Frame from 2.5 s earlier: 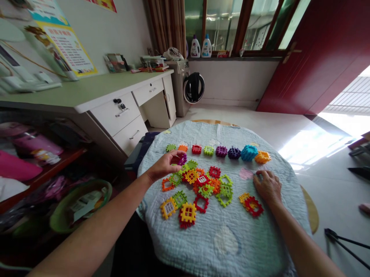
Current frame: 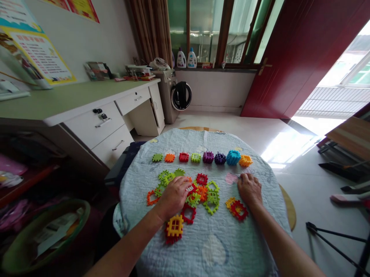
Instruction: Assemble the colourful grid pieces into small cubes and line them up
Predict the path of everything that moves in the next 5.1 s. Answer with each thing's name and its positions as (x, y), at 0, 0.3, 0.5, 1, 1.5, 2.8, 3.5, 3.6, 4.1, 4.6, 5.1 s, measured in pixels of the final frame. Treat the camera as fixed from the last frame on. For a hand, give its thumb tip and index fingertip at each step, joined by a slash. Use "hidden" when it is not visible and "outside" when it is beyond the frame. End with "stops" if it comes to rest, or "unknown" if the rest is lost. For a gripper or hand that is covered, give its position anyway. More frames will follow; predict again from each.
green grid piece: (180, 172) (180, 172) (180, 172) (180, 172) (180, 172) (180, 172) (184, 172) (194, 171) (194, 171) (194, 172) (199, 182)
left hand: (188, 192)/(194, 187) (205, 205)/(212, 200) (238, 209)/(236, 204) (250, 225)/(242, 214) (231, 228)/(224, 226) (158, 179)/(161, 175) (155, 176)/(156, 173) (155, 176)/(156, 173) (155, 175)/(155, 171) stops
right hand: (241, 180)/(241, 176) (224, 177)/(220, 176) (211, 177)/(207, 179) (215, 182)/(210, 183) (215, 184)/(209, 181) (191, 184)/(189, 185) (186, 173)/(185, 174) (196, 172)/(193, 171) (188, 185)/(185, 182) (198, 173)/(197, 173) (208, 189)/(202, 184)

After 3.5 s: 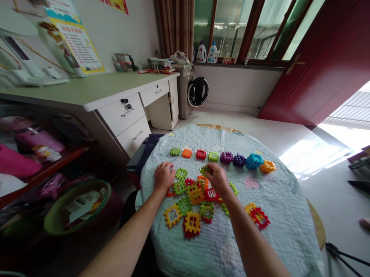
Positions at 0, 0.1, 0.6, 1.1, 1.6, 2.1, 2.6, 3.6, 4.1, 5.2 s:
green grid piece: (203, 170) (213, 170) (213, 170) (214, 171) (217, 182) (215, 181) (199, 169) (201, 171) (184, 159) (176, 151)
left hand: (172, 169)/(174, 167) (173, 169)/(174, 166) (172, 169)/(173, 165) (172, 168)/(171, 164) (171, 168)/(171, 164) (171, 168)/(171, 164) (172, 169)/(171, 164) (200, 177)/(200, 168) (183, 166)/(184, 158) (173, 157)/(178, 147)
right hand: (205, 171)/(204, 172) (216, 172)/(212, 170) (206, 183)/(203, 179) (218, 173)/(217, 173) (227, 191)/(220, 184) (218, 188)/(212, 176) (204, 174)/(204, 162) (244, 182)/(245, 178) stops

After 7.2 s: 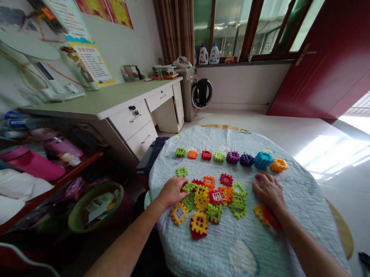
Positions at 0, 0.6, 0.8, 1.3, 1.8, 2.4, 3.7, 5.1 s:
green grid piece: (182, 172) (182, 172) (182, 172) (177, 172) (183, 171) (178, 157) (181, 151) (182, 151)
green grid piece: (188, 187) (184, 180) (185, 181) (182, 171) (184, 170) (178, 156) (182, 150) (182, 150)
left hand: (188, 192)/(188, 187) (184, 183)/(182, 174) (187, 187)/(182, 178) (177, 178)/(179, 167) (182, 177)/(184, 167) (176, 163)/(179, 155) (177, 156)/(183, 148) (181, 157)/(183, 141)

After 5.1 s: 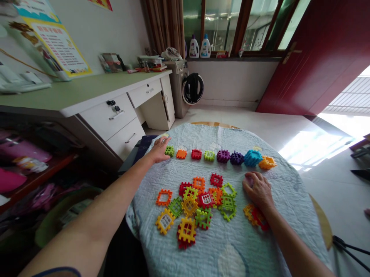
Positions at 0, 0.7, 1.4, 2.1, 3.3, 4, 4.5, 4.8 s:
red grid piece: (185, 189) (185, 189) (185, 189) (185, 189) (192, 186) (182, 177) (180, 174) (176, 173)
left hand: (169, 158)/(171, 140) (185, 218)/(188, 193) (207, 229)/(206, 196) (208, 215)/(209, 187) (190, 194)/(195, 183) (181, 177)/(185, 175) (176, 175)/(179, 171) (172, 177)/(177, 174)

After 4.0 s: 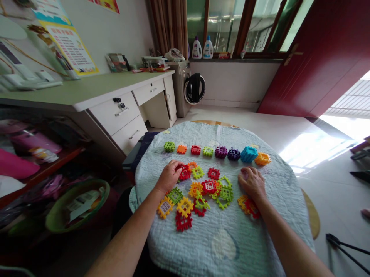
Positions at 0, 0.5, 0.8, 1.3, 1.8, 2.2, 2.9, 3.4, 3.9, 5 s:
red grid piece: (182, 168) (180, 166) (175, 166) hidden hidden hidden (191, 166) (185, 162) (179, 158) (177, 166)
red grid piece: (185, 175) (185, 175) (185, 175) (185, 175) (185, 175) hidden hidden (191, 174) (178, 165) (177, 168)
left hand: (180, 169)/(184, 167) (176, 167)/(179, 163) (172, 169)/(177, 167) (186, 179)/(186, 174) (187, 179)/(187, 173) (185, 175)/(190, 170) (187, 169)/(192, 170) (185, 174)/(197, 169) (179, 166)/(182, 157) (174, 169)/(179, 167)

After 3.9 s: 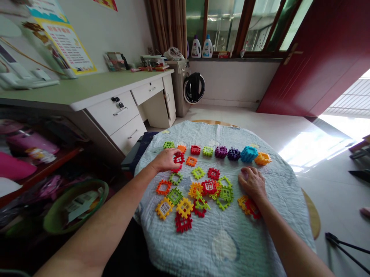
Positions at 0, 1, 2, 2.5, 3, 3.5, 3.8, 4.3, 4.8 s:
red grid piece: (179, 158) (177, 166) (195, 149) stops
red grid piece: (177, 165) (177, 168) (195, 151) stops
left hand: (179, 167)/(182, 157) (174, 170)/(179, 167) (191, 157)/(194, 150) (192, 154)/(196, 148) (192, 154)/(196, 149) (193, 155)/(197, 149) (195, 155)/(200, 141) (180, 202)/(187, 191) (193, 204)/(200, 193)

